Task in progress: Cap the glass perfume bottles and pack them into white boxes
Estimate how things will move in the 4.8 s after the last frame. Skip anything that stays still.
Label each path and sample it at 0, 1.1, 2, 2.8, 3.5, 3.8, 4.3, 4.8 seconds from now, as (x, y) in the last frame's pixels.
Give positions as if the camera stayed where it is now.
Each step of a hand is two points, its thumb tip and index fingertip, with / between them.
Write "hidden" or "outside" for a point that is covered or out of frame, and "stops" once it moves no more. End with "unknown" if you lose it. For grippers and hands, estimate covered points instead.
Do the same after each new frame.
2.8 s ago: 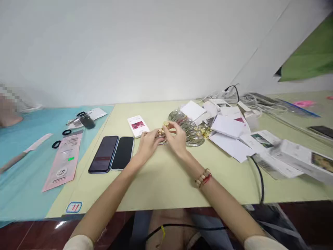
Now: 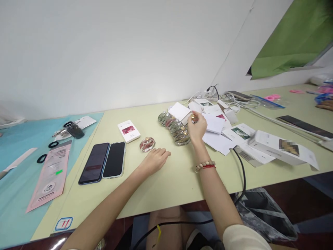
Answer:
small gold spray fitting: (194, 118) (190, 123) hidden hidden (196, 119) (180, 124) (164, 132) (163, 132)
left hand: (168, 157)/(170, 157) (165, 153)/(168, 151) (171, 159)/(168, 157) (168, 157)/(169, 155) (167, 155)/(165, 155) (166, 156)/(168, 155) (165, 155)/(161, 155) (167, 157)/(162, 155)
right hand: (193, 117)/(193, 112) (186, 124)/(187, 120) (186, 124)/(184, 122) (187, 124)/(187, 120) (196, 116)/(191, 113) (178, 120)/(173, 120) (161, 130)/(157, 131) (160, 131)/(156, 131)

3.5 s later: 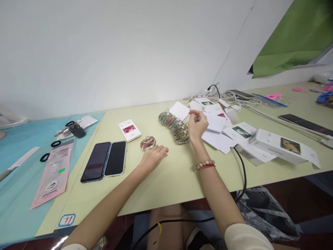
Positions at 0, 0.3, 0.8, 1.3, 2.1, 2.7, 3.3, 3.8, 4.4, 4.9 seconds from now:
small gold spray fitting: (197, 118) (181, 123) (165, 131) (164, 131) hidden hidden hidden hidden hidden hidden
left hand: (168, 154)/(166, 153) (167, 155)/(168, 154) (166, 154)/(162, 154) (168, 155)/(162, 154) (162, 151)/(161, 151) (169, 161)/(167, 159) (171, 164)/(164, 167) (171, 163)/(164, 167) (166, 153)/(166, 151) (157, 145)/(150, 134)
right hand: (196, 115)/(191, 112) (179, 119)/(173, 118) (162, 129)/(158, 129) (161, 130)/(157, 130) (158, 132)/(156, 134) (158, 139)/(158, 139) (156, 137)/(153, 137) (200, 112)/(198, 110) (194, 121)/(194, 116) (200, 117)/(199, 114)

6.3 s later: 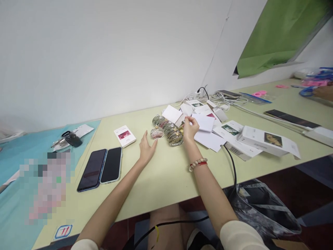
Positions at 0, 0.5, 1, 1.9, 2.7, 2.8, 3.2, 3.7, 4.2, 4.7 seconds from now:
white box with pink picture: (124, 135) (124, 135) (124, 135) (139, 132) (146, 130) (141, 129) (131, 127) (123, 129) (133, 126) (169, 99)
white cardboard box insert: hidden hidden hidden hidden hidden hidden (147, 126) (185, 105) (204, 112) (207, 114)
left hand: (157, 141)/(148, 131) (163, 142)/(151, 129) (159, 132)/(152, 127) (130, 125)/(131, 124) (149, 136)/(135, 122) (147, 134)/(133, 122) (143, 132)/(134, 123) (131, 132)/(112, 125) (145, 130)/(126, 121) (176, 106)/(177, 87)
right hand: (187, 120)/(186, 118) (186, 120)/(184, 118) (185, 120)/(184, 118) (160, 127)/(159, 123) (150, 133)/(147, 132) (147, 135)/(143, 132) (149, 132)/(149, 127) (201, 113)/(200, 114) (204, 118)/(206, 117) (210, 120)/(220, 123)

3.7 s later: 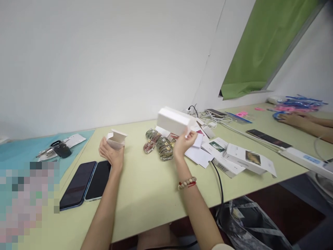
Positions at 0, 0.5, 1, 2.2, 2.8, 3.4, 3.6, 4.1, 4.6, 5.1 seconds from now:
white box with pink picture: (116, 141) (126, 138) (162, 114) (177, 116) stops
white cardboard box insert: (176, 122) (193, 128) (197, 130) (201, 131) (198, 138) stops
round olive-patterned glass perfume bottle: (166, 154) (166, 154) (166, 154) (166, 154) (166, 154) (158, 159) (153, 160) (153, 160) (151, 159) (147, 160)
left hand: (124, 144)/(105, 137) (137, 143)/(119, 133) (167, 122)/(167, 105) (175, 134)/(175, 130) (166, 158)/(162, 150) (155, 160)/(154, 156) (151, 161)/(148, 159) (154, 162)/(151, 155) (149, 163)/(151, 155) (148, 162)/(146, 156)
right hand: (188, 130)/(188, 131) (192, 134)/(194, 133) (198, 136)/(206, 140) (210, 135)/(210, 134) (172, 134)/(171, 134) (173, 136)/(172, 137) (177, 133)/(175, 135) (172, 141)/(169, 140) stops

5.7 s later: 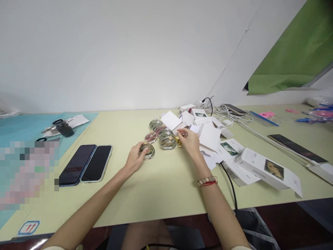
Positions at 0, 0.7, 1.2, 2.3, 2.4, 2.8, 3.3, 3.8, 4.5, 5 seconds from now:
round olive-patterned glass perfume bottle: (147, 151) (148, 151) (152, 153) stops
small gold bottle collar: hidden (178, 140) (185, 132) (151, 147) stops
left hand: (147, 149)/(148, 145) (148, 149)/(148, 145) (151, 154)/(153, 148) (153, 156)/(153, 153) (153, 156)/(153, 152) stops
right hand: (181, 133)/(179, 132) (182, 145)/(180, 144) (177, 132)/(176, 131) (152, 151)/(150, 145) (152, 151)/(150, 146) (152, 152)/(151, 147) (154, 152)/(150, 148) (154, 151)/(150, 146) stops

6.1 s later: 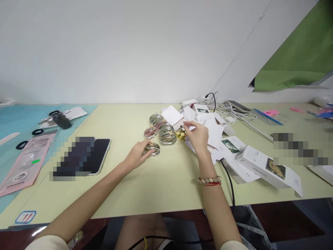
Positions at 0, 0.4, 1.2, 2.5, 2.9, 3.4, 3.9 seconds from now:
round olive-patterned glass perfume bottle: (152, 149) (152, 149) (152, 149) (129, 134) (125, 130) stops
round olive-patterned glass perfume bottle: (168, 138) (168, 138) (168, 138) (168, 138) (168, 138) (166, 139) (150, 151)
tall gold bottle cap: hidden (179, 134) (155, 134) (127, 127) (123, 123) stops
left hand: (153, 151)/(153, 145) (154, 151)/(153, 144) (154, 152)/(154, 144) (132, 136)/(127, 130) (123, 136)/(121, 125) (137, 139)/(134, 130) (150, 153)/(147, 150)
right hand: (185, 126)/(184, 123) (178, 135)/(176, 132) (160, 133)/(157, 128) (173, 127)/(172, 124) (177, 125)/(176, 123) (168, 131)/(170, 134) (161, 134)/(160, 137)

